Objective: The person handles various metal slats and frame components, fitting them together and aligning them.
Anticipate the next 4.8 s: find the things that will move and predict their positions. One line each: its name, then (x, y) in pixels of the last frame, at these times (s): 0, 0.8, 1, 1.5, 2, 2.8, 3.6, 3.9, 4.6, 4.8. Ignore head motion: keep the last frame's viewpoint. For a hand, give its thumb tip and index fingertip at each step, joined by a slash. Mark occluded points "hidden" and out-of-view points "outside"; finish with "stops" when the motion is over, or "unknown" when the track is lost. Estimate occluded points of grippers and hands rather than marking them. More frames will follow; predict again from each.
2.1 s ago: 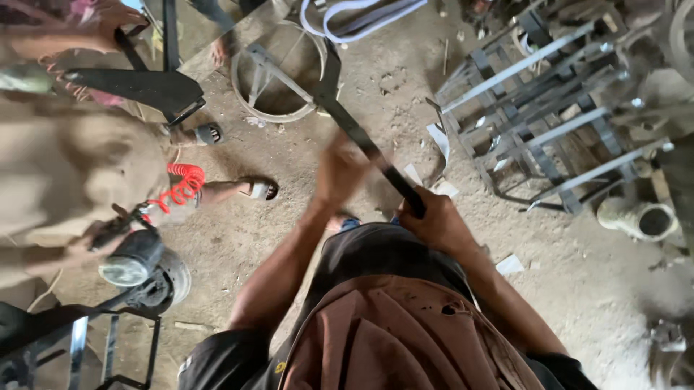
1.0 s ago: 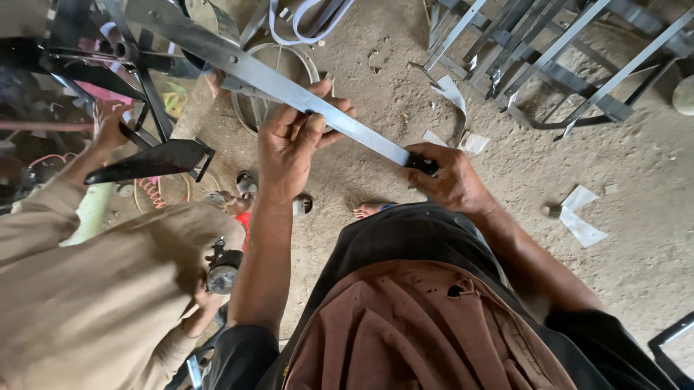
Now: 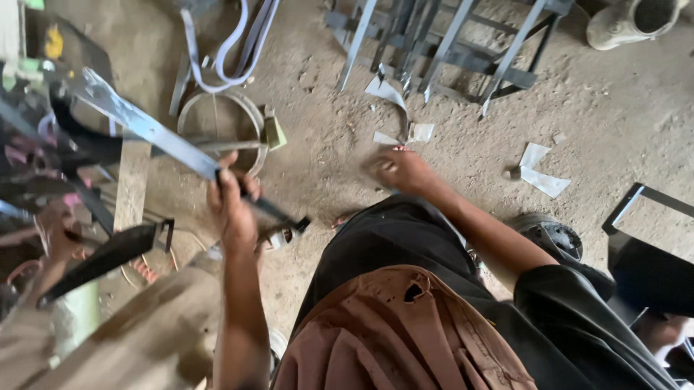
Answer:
long flat metal bar with angled end: (179, 149) (239, 143) (230, 129) (231, 87) (238, 49) (243, 58) (243, 104) (277, 128) (343, 210) (342, 212)
flat silver-grey metal bar: (448, 41) (455, 20) (452, 32) (462, 26) outside outside outside outside outside outside
left hand: (223, 175)/(235, 159) (246, 139)/(253, 144) (237, 126)/(243, 133) (238, 90)/(238, 101) (247, 52)/(247, 65) (253, 58)/(253, 70) (254, 97)/(258, 108) (284, 109)/(289, 117) (331, 186)/(340, 199) (334, 194)/(346, 201)
right hand: (377, 173)/(373, 164) (422, 76)/(442, 81) (422, 66)/(425, 89) (427, 83)/(429, 94) (397, 104)/(402, 121) (389, 101)/(400, 118) (385, 91)/(402, 96) (426, 50)/(447, 63) (396, 1)/(422, 16) outside/(435, 16)

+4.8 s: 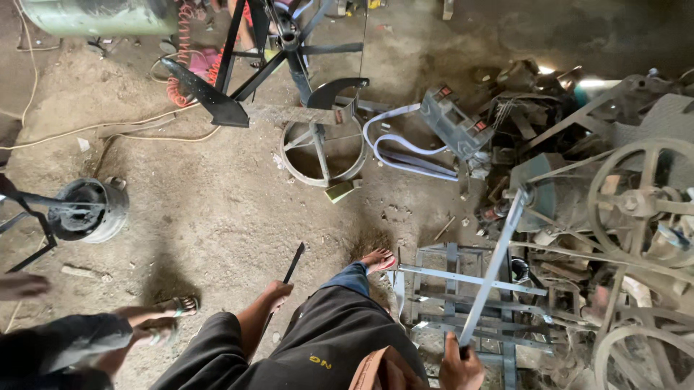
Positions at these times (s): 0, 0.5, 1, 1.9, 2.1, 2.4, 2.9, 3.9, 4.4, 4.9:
long flat metal bar with angled end: (279, 295) (296, 283) (291, 291) (265, 281) (267, 280) (258, 261) (257, 258) (345, 194) (391, 198) (418, 199)
flat silver-grey metal bar: (493, 269) (501, 279) (508, 288) outside outside outside outside (436, 369) (426, 366) (426, 366)
dark flat metal bar with end tabs: (461, 338) (461, 338) (461, 338) (461, 338) (461, 338) (461, 338) (461, 338) (461, 338) (461, 338) (441, 324)
left hand: (294, 284)/(290, 296) (310, 276)/(307, 283) (305, 284)/(297, 294) (277, 291)/(264, 286) (278, 291)/(265, 289) (277, 268)/(273, 270) (273, 260)/(264, 265) (347, 202)/(343, 205) (393, 206)/(386, 208) (424, 195)/(415, 208)

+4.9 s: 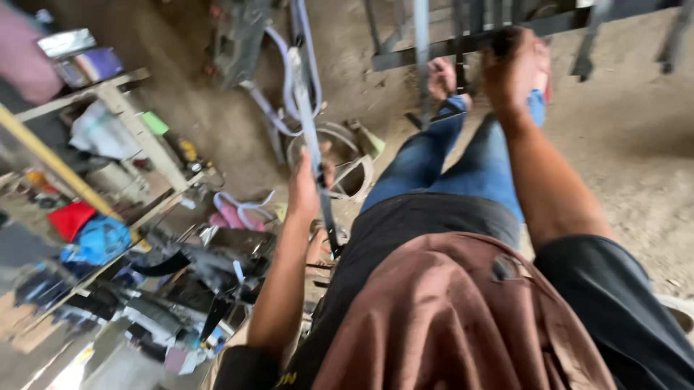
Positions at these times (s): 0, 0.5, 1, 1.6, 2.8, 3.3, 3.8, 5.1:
long flat metal bar with angled end: (313, 152) (294, 123) (296, 125) (299, 129) (311, 125) (312, 129) (315, 118) (312, 106)
dark flat metal bar with end tabs: (510, 22) (505, 25) (537, 9) (548, 16) (510, 25) (490, 25) (402, 43) (375, 134)
left hand: (304, 149)/(328, 145) (272, 128)/(314, 117) (280, 128)/(311, 119) (282, 130)/(313, 122) (312, 125)/(324, 113) (313, 121)/(323, 112) (316, 112)/(326, 102) (318, 121)/(331, 109)
right hand: (488, 47)/(506, 33) (488, 48)/(507, 38) (508, 33)/(519, 41) (507, 36)/(522, 40) (464, 93)/(475, 81) (449, 103)/(464, 88) (426, 127)/(440, 112) (418, 143)/(422, 131)

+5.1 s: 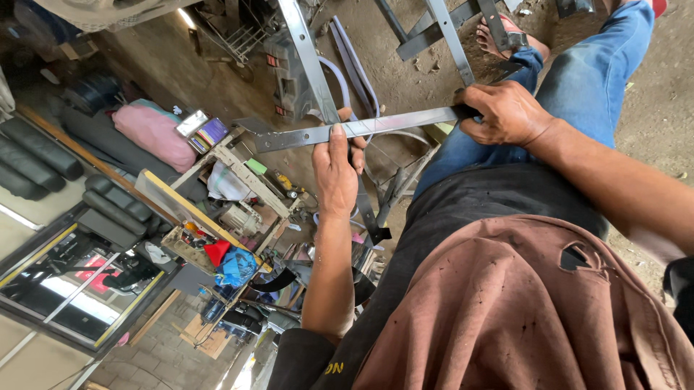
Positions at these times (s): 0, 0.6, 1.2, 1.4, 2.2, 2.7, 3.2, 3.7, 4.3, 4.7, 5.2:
long flat metal bar with angled end: (331, 117) (333, 117) (330, 107) (326, 102) (339, 102) (384, 94) (479, 93) (537, 164) (485, 191) (530, 172) (615, 200)
dark flat metal bar with end tabs: (363, 127) (366, 126) (363, 123) (352, 117) (362, 115) (386, 104) (499, 87) outside outside hidden hidden
left hand: (337, 129)/(351, 114) (335, 129)/(350, 111) (331, 121)/(348, 105) (326, 107)/(345, 94) (340, 105)/(358, 95) (386, 95)/(408, 94) (492, 103)/(493, 99) (553, 169)/(529, 185) (498, 191)/(491, 193) (545, 173)/(529, 182) (629, 207)/(607, 211)
right hand: (460, 117)/(460, 104) (472, 109)/(464, 99) (468, 132)/(463, 113) (452, 152)/(456, 130) (453, 156)/(462, 133) (423, 93)/(423, 134) (546, 153)/(531, 168) outside outside unknown

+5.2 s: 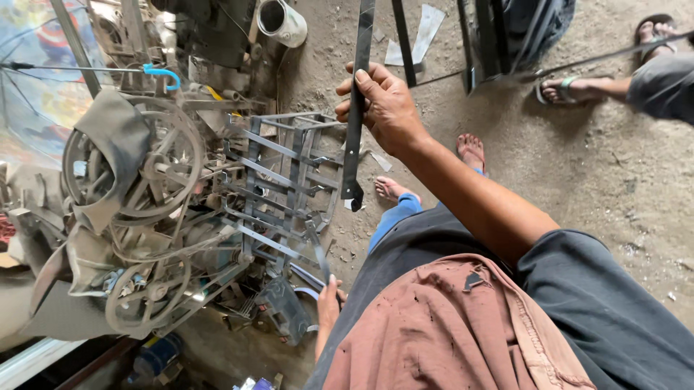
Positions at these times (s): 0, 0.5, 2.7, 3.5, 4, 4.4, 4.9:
long flat metal bar with angled end: (327, 276) (361, 286) (375, 285) (288, 255) (235, 225) (198, 210) (207, 172)
dark flat metal bar with end tabs: (360, 81) (393, 56) hidden (429, 107) (417, 114) (409, 104) (402, 101)
left hand: (331, 276)/(342, 282) (366, 283)/(379, 290) (379, 278)/(387, 284) (288, 262)/(302, 240) (213, 233)/(221, 200) (178, 226)/(172, 184) (166, 178)/(197, 152)
right hand: (359, 72)/(349, 69) (392, 44)/(379, 44) unknown

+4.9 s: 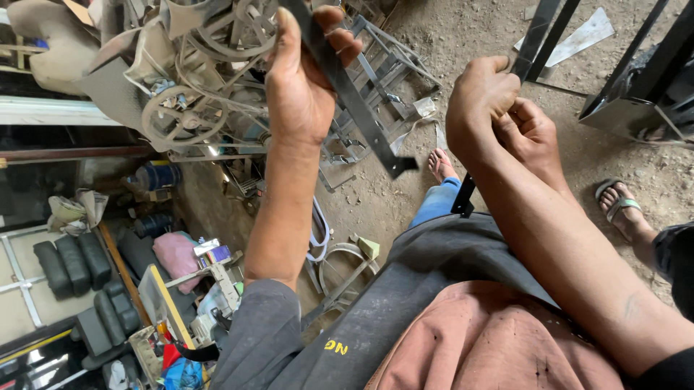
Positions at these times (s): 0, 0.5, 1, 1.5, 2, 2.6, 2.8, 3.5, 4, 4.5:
long flat metal bar with angled end: (314, 38) (362, 40) (301, 64) (327, 102) (324, 124) (276, 108) (275, 113) (266, 128) (234, 173) (199, 232)
dark flat metal bar with end tabs: (510, 92) (509, 94) (516, 95) (373, 96) (464, 57) (480, 111) (476, 112) (474, 112) (468, 123) (388, 133)
left hand: (280, 19)/(318, 13) (353, 14)/(382, 2) (313, 50)/(310, 46) (339, 90)/(331, 93) (323, 120)/(315, 126) (277, 106)/(273, 115) (274, 108)/(270, 117) (271, 115)/(266, 123) (232, 165)/(218, 158) (193, 225)/(196, 218)
right hand: (490, 92)/(490, 89) (496, 123)/(493, 125) (493, 132)/(492, 130) (412, 140)/(414, 78) (446, 102)/(451, 49) (483, 155)/(475, 147) (482, 159)/(473, 151) (479, 160)/(471, 154) (470, 160)/(471, 153) (391, 157)/(392, 147)

